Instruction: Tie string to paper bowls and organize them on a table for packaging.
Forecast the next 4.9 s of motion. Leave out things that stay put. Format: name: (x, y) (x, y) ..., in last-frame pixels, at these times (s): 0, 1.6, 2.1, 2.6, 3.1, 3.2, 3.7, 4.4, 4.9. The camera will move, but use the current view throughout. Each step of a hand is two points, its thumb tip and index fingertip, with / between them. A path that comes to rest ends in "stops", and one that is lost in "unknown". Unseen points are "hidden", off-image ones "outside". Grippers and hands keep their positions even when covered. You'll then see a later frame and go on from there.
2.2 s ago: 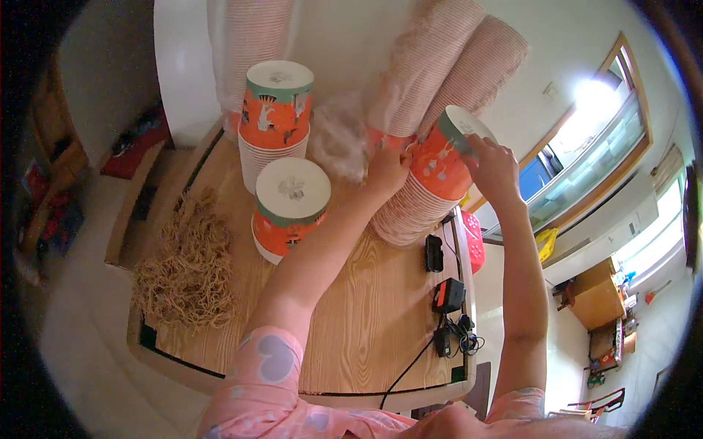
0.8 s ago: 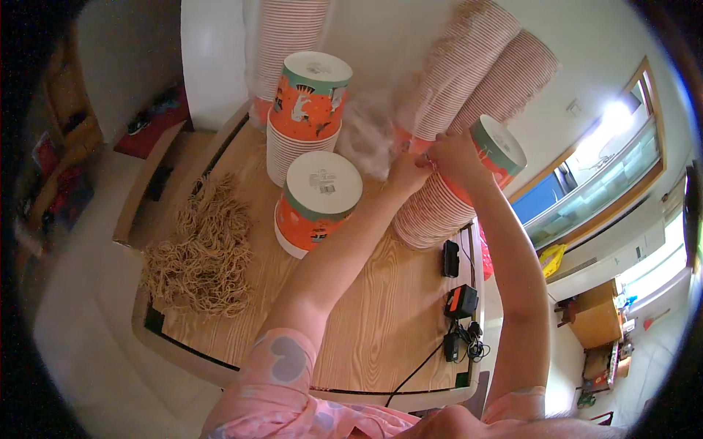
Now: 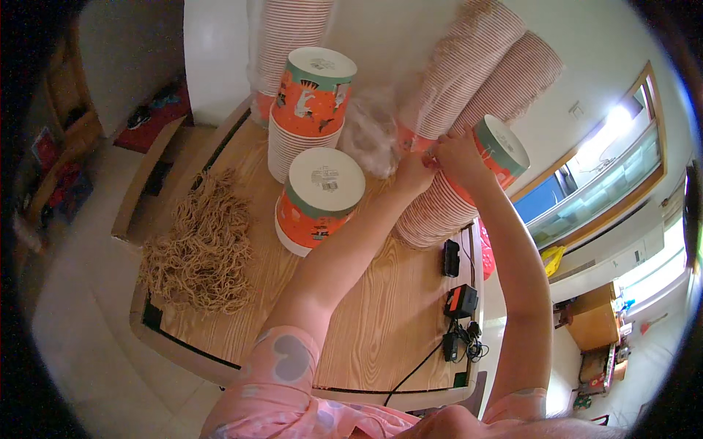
orange and green paper bowl: (321, 198) (321, 198) (322, 193) (330, 177) (319, 340) (319, 350) (328, 368) (345, 337) (344, 328)
left hand: (435, 164)/(431, 163) (283, 230)/(284, 230) (283, 225)/(285, 224) (286, 216)/(285, 214) (277, 335)/(264, 329) (273, 341)/(266, 336) (282, 356)/(279, 354) (227, 304)/(226, 298) (244, 296)/(243, 291)
right hand: (442, 156)/(439, 155) (372, 184)/(368, 182) (371, 178)/(371, 170) (395, 187)/(398, 170) (387, 346)/(376, 328) (388, 344)/(374, 331) (366, 342)/(367, 312) (392, 334)/(385, 322) (404, 325)/(404, 314)

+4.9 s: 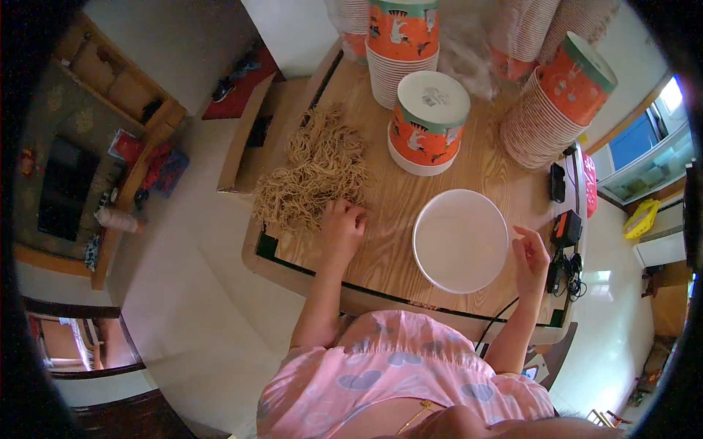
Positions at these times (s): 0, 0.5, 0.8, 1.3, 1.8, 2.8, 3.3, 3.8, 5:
orange and green paper bowl: (460, 240) (460, 240) (460, 240) (460, 240) (460, 240) (460, 240) (460, 240) (460, 240) (436, 255)
piece of tan twine: hidden (316, 136) (278, 110) (236, 106) (416, 306) (436, 288) (416, 304) (422, 308) (398, 306)
left hand: (360, 216)/(359, 212) (300, 111)/(300, 110) (235, 47)/(243, 45) outside (419, 289)/(420, 284) (437, 295)/(443, 280) (426, 280)/(425, 277) (435, 285)/(436, 275) (469, 255)/(464, 254)
right hand: (515, 241)/(515, 230) (515, 243)/(516, 233) (517, 244)/(517, 233) (517, 245)/(516, 236) (432, 311)/(431, 290) (451, 293)/(449, 285) (457, 285)/(467, 272) (448, 287)/(450, 283) (495, 254)/(496, 237)

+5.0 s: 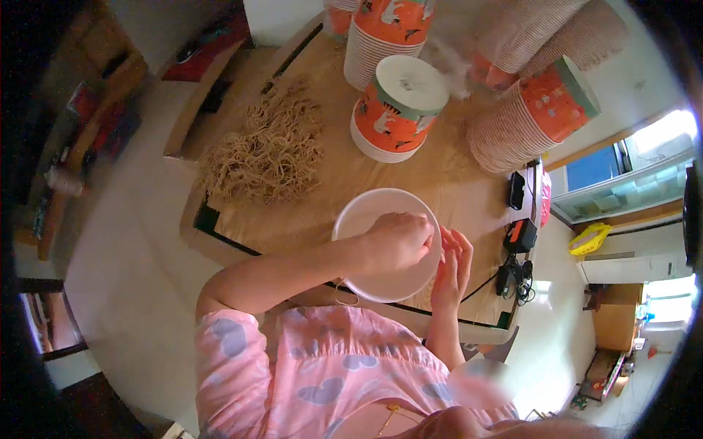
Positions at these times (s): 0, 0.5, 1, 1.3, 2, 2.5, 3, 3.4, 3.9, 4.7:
orange and green paper bowl: (387, 245) (384, 245) (385, 246) (385, 245) (385, 245) (384, 245) (395, 274) (397, 297) (400, 284) (395, 282)
piece of tan twine: (345, 296) (342, 298) (342, 297) (342, 297) (343, 297) (346, 295) (422, 226) (426, 245) (420, 243) (354, 187)
left hand: (424, 249)/(418, 246) (426, 254)/(423, 253) (424, 255)/(421, 254) (424, 252)/(421, 252) (428, 255)/(425, 253) (423, 240)/(434, 223) (407, 224)/(402, 216) (391, 214)/(389, 217) (417, 273)/(414, 263) (343, 137)/(339, 128)
right hand: (450, 250)/(453, 234) (439, 259)/(439, 251) (437, 261)/(438, 254) (437, 262)/(439, 254) (434, 261)/(437, 255) (449, 251)/(449, 251) (438, 213)/(437, 207) (430, 222)/(424, 217) (426, 224)/(422, 218) (422, 223)/(417, 216)

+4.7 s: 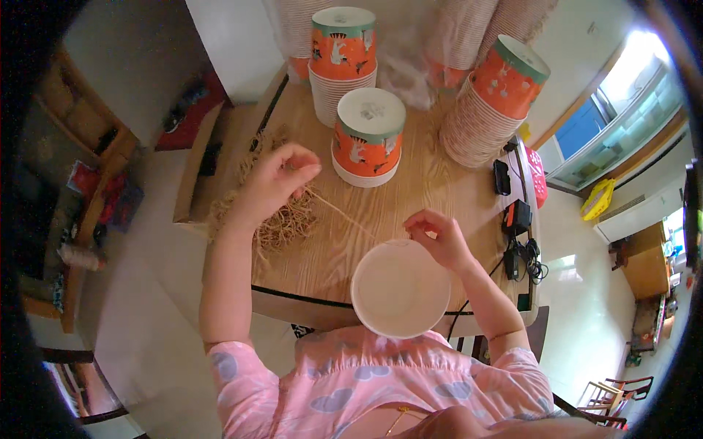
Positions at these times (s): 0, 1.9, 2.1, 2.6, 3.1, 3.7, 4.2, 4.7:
orange and green paper bowl: (401, 289) (397, 304) (395, 309) (394, 308) stops
piece of tan twine: (343, 214) (316, 256) (320, 258) (318, 256) (317, 256) (399, 258) stops
left hand: (321, 175)/(317, 169) (389, 248)/(385, 248) (391, 265)/(387, 259) (381, 256)/(377, 252) (380, 262)/(391, 254) (394, 258)/(389, 249) (389, 252)/(393, 257) (393, 242)/(398, 248)
right hand: (413, 232)/(407, 226) (403, 248)/(405, 245) (401, 252)/(402, 249) (399, 249)/(399, 249) (397, 245)/(396, 243) (402, 249)/(405, 247) (403, 256)/(404, 253) (406, 249)/(407, 246)

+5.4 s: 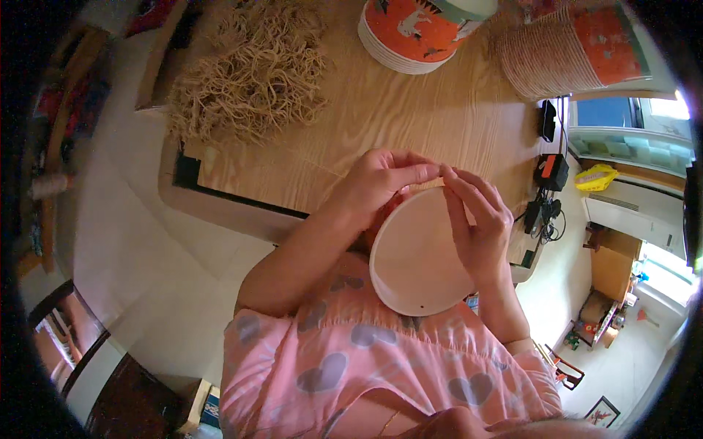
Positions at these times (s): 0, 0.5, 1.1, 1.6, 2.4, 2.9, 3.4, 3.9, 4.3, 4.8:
piece of tan twine: (442, 176) (436, 178) (438, 174) (426, 175) (423, 171) (427, 168) (425, 167) (431, 170) stops
left hand: (432, 168)/(436, 172) (429, 176)/(426, 175) (432, 179)/(431, 172) (420, 164)/(420, 161) (406, 170)/(406, 167) (414, 161)/(417, 141) (420, 154)/(415, 148) (424, 169)/(420, 165) stops
right hand: (450, 192)/(449, 172) (450, 179)/(448, 174) (449, 179)/(447, 175) (443, 172)/(443, 163) (436, 173)/(439, 161) (441, 170)/(437, 172) (443, 177)/(442, 174) (442, 177)/(441, 172) (441, 174)/(439, 171) (443, 172)/(438, 170)

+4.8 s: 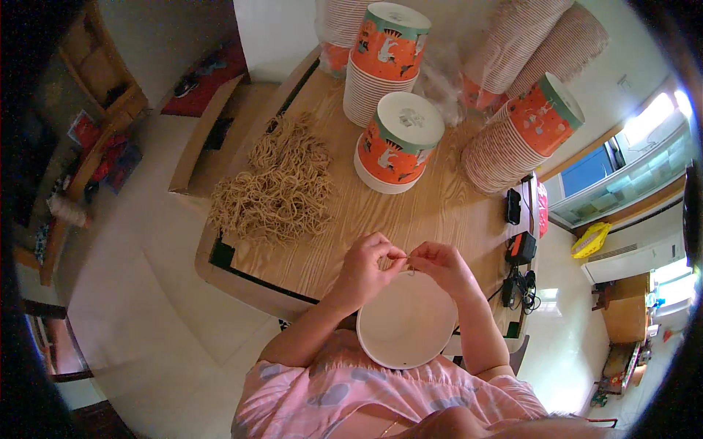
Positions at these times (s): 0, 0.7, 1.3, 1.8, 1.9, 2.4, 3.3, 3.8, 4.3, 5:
left hand: (400, 262)/(398, 256) (402, 261)/(399, 256) (401, 262)/(398, 257) (402, 263)/(399, 258) (401, 263)/(398, 258) (401, 263)/(398, 258) (414, 257)/(414, 256) (409, 262)/(407, 261) (406, 260)/(404, 260) (404, 259)/(400, 259)
right hand: (413, 261)/(410, 261) (414, 262)/(417, 256) (415, 263)/(419, 257) (416, 263)/(420, 256) (417, 262)/(421, 254) (417, 260)/(418, 254) (417, 244)/(419, 255) (431, 240)/(430, 226) (420, 249)/(422, 251) (427, 248)/(426, 250)

